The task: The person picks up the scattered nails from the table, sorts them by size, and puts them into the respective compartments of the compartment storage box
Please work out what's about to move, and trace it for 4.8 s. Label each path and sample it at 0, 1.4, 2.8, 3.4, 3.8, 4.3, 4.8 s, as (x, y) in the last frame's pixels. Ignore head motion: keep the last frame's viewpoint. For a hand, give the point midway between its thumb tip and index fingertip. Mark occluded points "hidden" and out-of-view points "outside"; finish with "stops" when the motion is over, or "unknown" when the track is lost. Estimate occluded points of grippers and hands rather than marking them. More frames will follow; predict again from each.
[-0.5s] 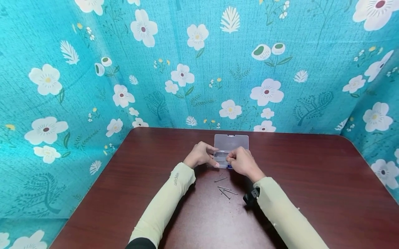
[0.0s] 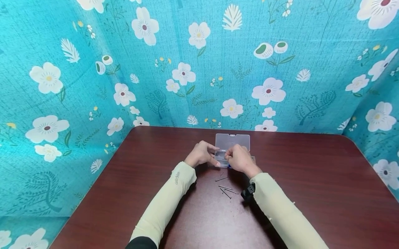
long silver nail: (233, 192) (233, 192) (231, 191) (231, 191) (230, 188) (233, 179) (235, 171)
right hand: (230, 159) (232, 166) (235, 193) (240, 193) (241, 187) (240, 179) (243, 172)

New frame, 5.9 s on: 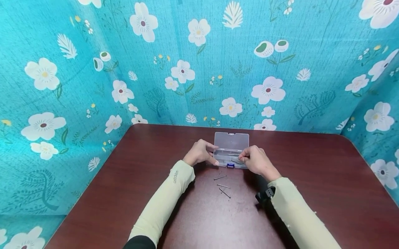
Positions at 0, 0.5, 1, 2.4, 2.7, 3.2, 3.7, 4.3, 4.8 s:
long silver nail: (223, 186) (223, 186) (223, 186) (223, 186) (223, 186) (223, 186) (222, 186) (225, 178) (231, 167)
right hand: (244, 159) (243, 159) (243, 159) (236, 171) (233, 179) (230, 187) (236, 190) (238, 179) (242, 169)

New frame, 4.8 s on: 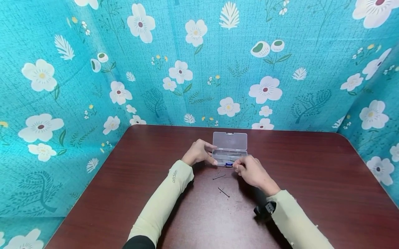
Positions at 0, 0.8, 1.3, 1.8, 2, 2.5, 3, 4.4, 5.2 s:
long silver nail: (230, 166) (236, 157) (236, 157) (235, 160) (235, 160) hidden hidden hidden hidden
right hand: (240, 168) (245, 157) (244, 156) (243, 157) (244, 157) (240, 159) (233, 167) (230, 181) (234, 172)

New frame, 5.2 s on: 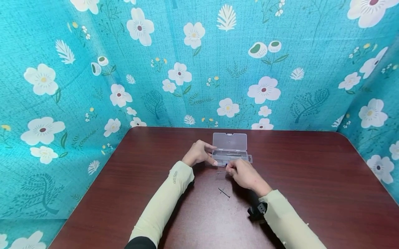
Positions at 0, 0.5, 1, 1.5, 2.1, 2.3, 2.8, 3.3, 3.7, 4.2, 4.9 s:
long dark nail: (223, 172) (232, 163) (236, 158) (237, 158) (237, 160) (237, 161) hidden hidden hidden hidden hidden
right hand: (234, 172) (240, 162) (246, 160) (246, 158) (244, 158) (245, 157) (245, 159) (238, 170) (230, 186) (228, 194) (230, 194)

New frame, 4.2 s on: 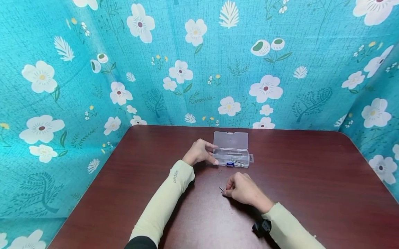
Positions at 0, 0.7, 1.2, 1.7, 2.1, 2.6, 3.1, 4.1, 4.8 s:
long dark nail: (223, 190) (222, 190) (225, 181) (227, 176) (231, 166) (234, 160) (236, 158) (236, 160) hidden
right hand: (229, 194) (231, 193) (232, 185) (237, 177) (239, 169) (243, 161) (245, 157) (244, 160) (237, 168)

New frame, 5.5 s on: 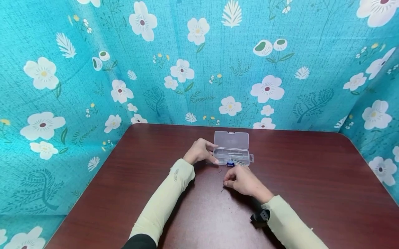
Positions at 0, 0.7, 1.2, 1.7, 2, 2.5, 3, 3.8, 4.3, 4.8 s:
small thin nail: (223, 189) (222, 190) (222, 188) (222, 177) (222, 170) (224, 160) (223, 157) hidden hidden hidden
right hand: (227, 184) (231, 191) (229, 186) (228, 176) (228, 169) (229, 159) (229, 157) (228, 159) (227, 167) (225, 176)

